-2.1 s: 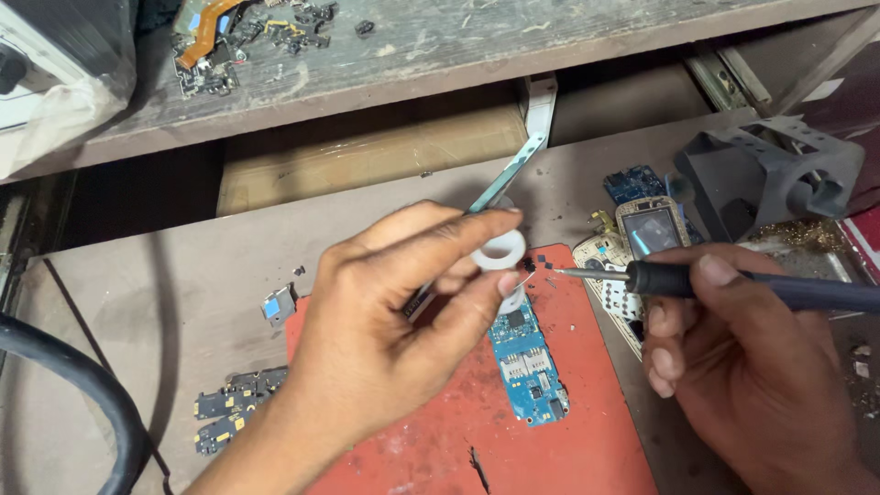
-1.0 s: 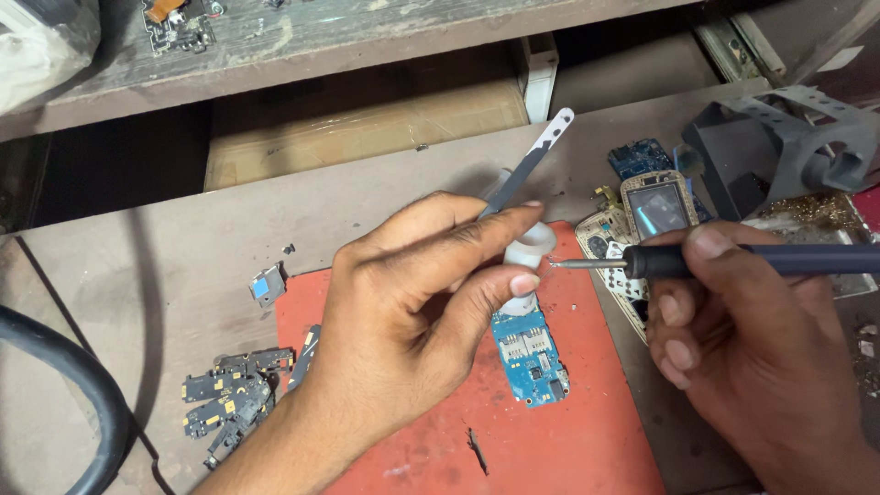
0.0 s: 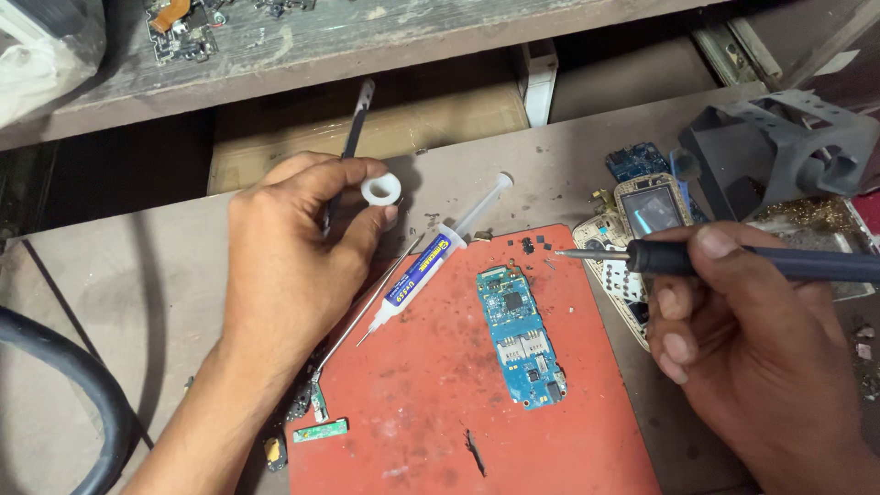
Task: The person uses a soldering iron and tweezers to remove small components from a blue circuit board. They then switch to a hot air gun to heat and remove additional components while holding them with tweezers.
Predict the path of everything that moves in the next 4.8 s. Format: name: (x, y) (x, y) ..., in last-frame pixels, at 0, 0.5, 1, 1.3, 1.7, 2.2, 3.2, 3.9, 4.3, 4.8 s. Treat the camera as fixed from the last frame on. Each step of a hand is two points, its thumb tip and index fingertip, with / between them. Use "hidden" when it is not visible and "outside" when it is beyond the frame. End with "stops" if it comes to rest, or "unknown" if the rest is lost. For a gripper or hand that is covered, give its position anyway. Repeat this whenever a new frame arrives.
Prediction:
dark blue soldering iron: (763, 263) (765, 262) (761, 264) (762, 268) (759, 269) (758, 268) (691, 340) (677, 370) (676, 370) (638, 397)
metal tweezers: (348, 151) (334, 138) (411, 189) (450, 236) (442, 236) (439, 231) (439, 234) (432, 236) stops
left hand: (387, 208)/(381, 170) (383, 186)/(358, 145) (435, 240)/(452, 200) (478, 268)/(473, 256) (472, 269)/(474, 258) (468, 261)/(471, 259) (470, 262)/(476, 256) (464, 266)/(470, 262) stops
right hand: (721, 244)/(684, 270) (727, 242)/(681, 255) (728, 245)/(676, 256) (720, 251)/(673, 257) (714, 249)/(665, 259) (713, 249)/(664, 266) (582, 317)/(577, 283) (559, 342)/(566, 301) (559, 342)/(567, 301) (552, 364)/(566, 312)

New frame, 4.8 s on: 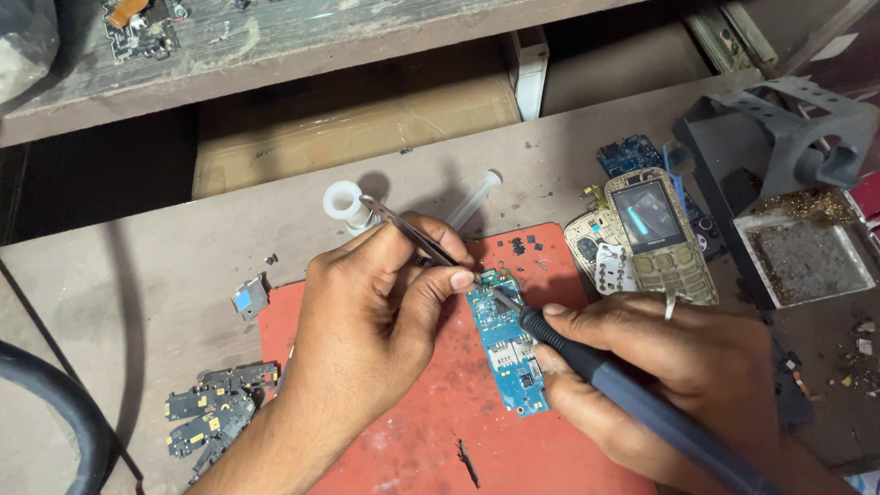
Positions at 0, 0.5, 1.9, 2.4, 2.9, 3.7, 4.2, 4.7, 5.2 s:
dark blue soldering iron: (635, 399) (652, 399) (636, 400) (653, 392) (653, 395) (677, 395) (749, 348) (838, 333) (856, 322)
metal tweezers: (417, 238) (416, 236) (422, 234) (419, 235) (418, 236) (427, 238) (411, 205) (531, 313) (558, 339)
long blue circuit board: (509, 345) (509, 345) (509, 345) (509, 345) (509, 345) (509, 345) (509, 345) (542, 341) (554, 337)
left hand: (455, 268)/(457, 262) (453, 265)/(459, 261) (453, 266)/(459, 261) (452, 265)/(459, 260) (451, 267)/(460, 262) (458, 266)/(461, 262) (450, 246)/(454, 226) (560, 335)/(488, 341) (508, 389)/(502, 332)
right hand: (546, 366)/(559, 313) (550, 352)/(564, 307) (548, 362)/(556, 314) (555, 355)/(566, 310) (548, 351)/(557, 307) (577, 362)/(578, 314) (665, 311)/(668, 267) (763, 276)/(763, 255) (793, 264)/(773, 249)

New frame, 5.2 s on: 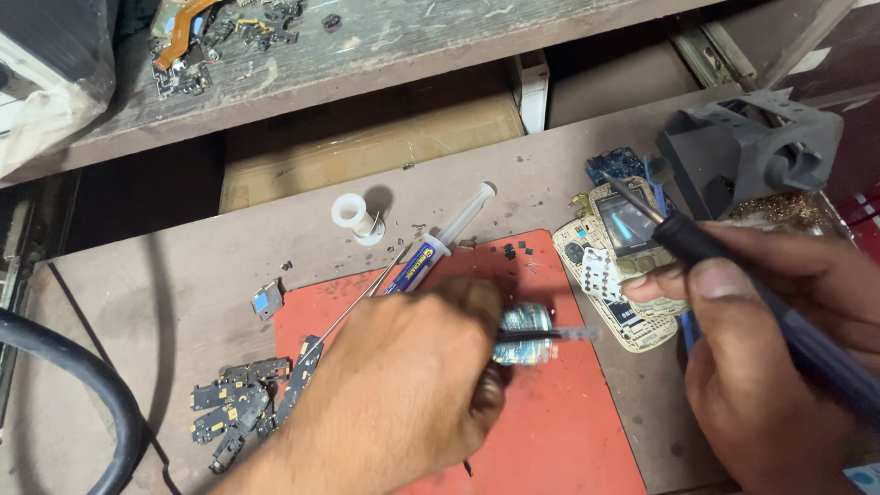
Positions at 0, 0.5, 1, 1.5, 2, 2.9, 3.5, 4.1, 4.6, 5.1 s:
dark blue soldering iron: (777, 316) (780, 303) (716, 350) (685, 353) (687, 370) (661, 431) (631, 443) (631, 437) (642, 424) (655, 406)
metal tweezers: (523, 336) (509, 356) (432, 266) (430, 314) (427, 312) (423, 317) stops
long blue circuit board: (520, 334) (492, 322) (481, 319) stops
left hand: (476, 381)/(471, 329) (446, 340)/(511, 299) (458, 319)/(460, 311) (454, 349)/(459, 333) (452, 345)/(452, 332) stops
right hand: (720, 264)/(709, 251) (726, 261)/(712, 242) (632, 326)/(627, 285) (598, 371)/(591, 330) (598, 383)/(591, 352) (574, 414)/(581, 392) (560, 421)/(566, 387) (559, 427)/(562, 386) (557, 414)/(558, 376) (580, 425)/(563, 380)

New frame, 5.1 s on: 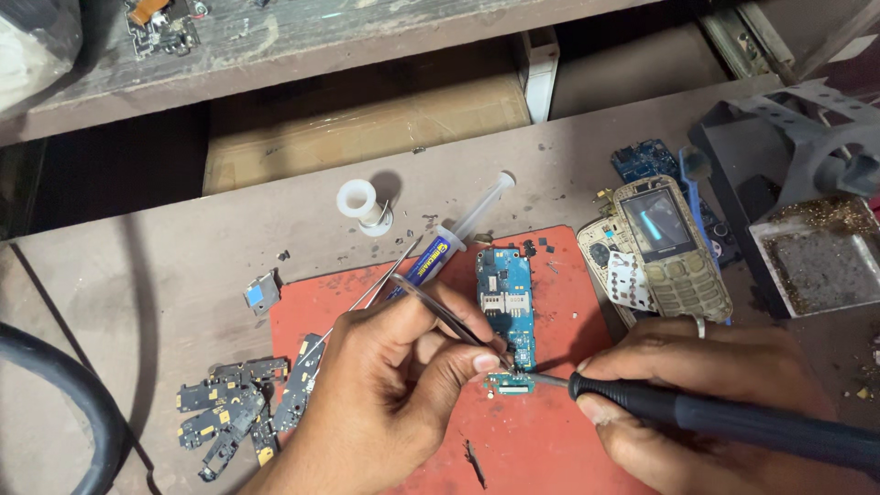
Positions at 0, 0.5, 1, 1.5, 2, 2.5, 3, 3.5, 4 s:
right hand: (618, 434)/(598, 385) (623, 430)/(610, 383) (617, 426)/(605, 382) (613, 424)/(605, 379) (609, 423)/(603, 380) (612, 420)/(607, 388) (606, 419)/(603, 384) (601, 424)/(601, 379) (606, 416)/(608, 384)

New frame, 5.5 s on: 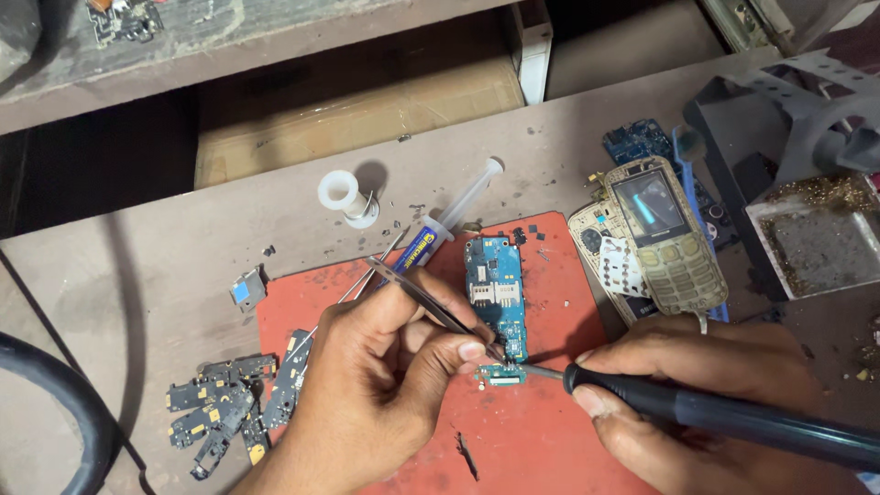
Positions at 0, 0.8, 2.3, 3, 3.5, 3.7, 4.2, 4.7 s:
dark blue soldering iron: (701, 411) (709, 428) outside (872, 341) (870, 337) outside outside outside
metal tweezers: (433, 307) (430, 313) (526, 338) (477, 328) (474, 325) (473, 255) (823, 39) (865, 36)
long blue circuit board: (496, 307) (496, 307) (522, 322) (491, 304) (480, 291) stops
left hand: (473, 338)/(466, 335) (466, 344)/(469, 340) (503, 364)/(553, 308) (498, 357)/(481, 272) (513, 365)/(492, 256) (475, 286)/(504, 230) (812, 74)/(841, 28) (843, 80)/(879, 17)
right hand: (604, 417)/(596, 377) (596, 413)/(594, 387) (793, 292)/(768, 239) (775, 301)/(766, 240) (767, 296)/(748, 264) (758, 311)/(742, 257) outside outside

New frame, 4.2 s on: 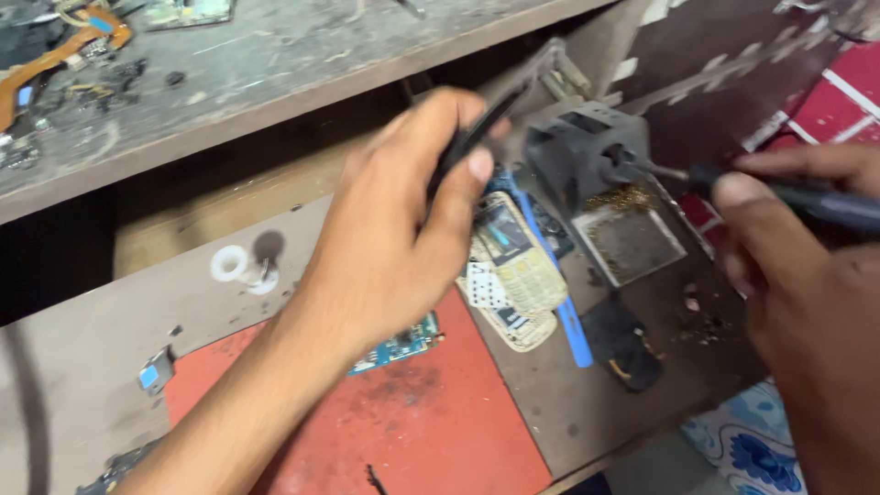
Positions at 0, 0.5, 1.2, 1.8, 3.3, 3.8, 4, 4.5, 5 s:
dark blue soldering iron: (811, 202) (839, 142) (714, 196) (634, 219) hidden hidden hidden hidden hidden
metal tweezers: (478, 131) (568, 103) (542, 123) (458, 170) hidden hidden outside outside outside
left hand: (478, 153)/(490, 122) (566, 134)/(573, 91) (555, 149)/(551, 123) (453, 204)/(471, 172) unknown
right hand: (731, 189)/(751, 173) (680, 158)/(687, 153) (600, 197)/(637, 140) (506, 305)/(507, 269) unknown

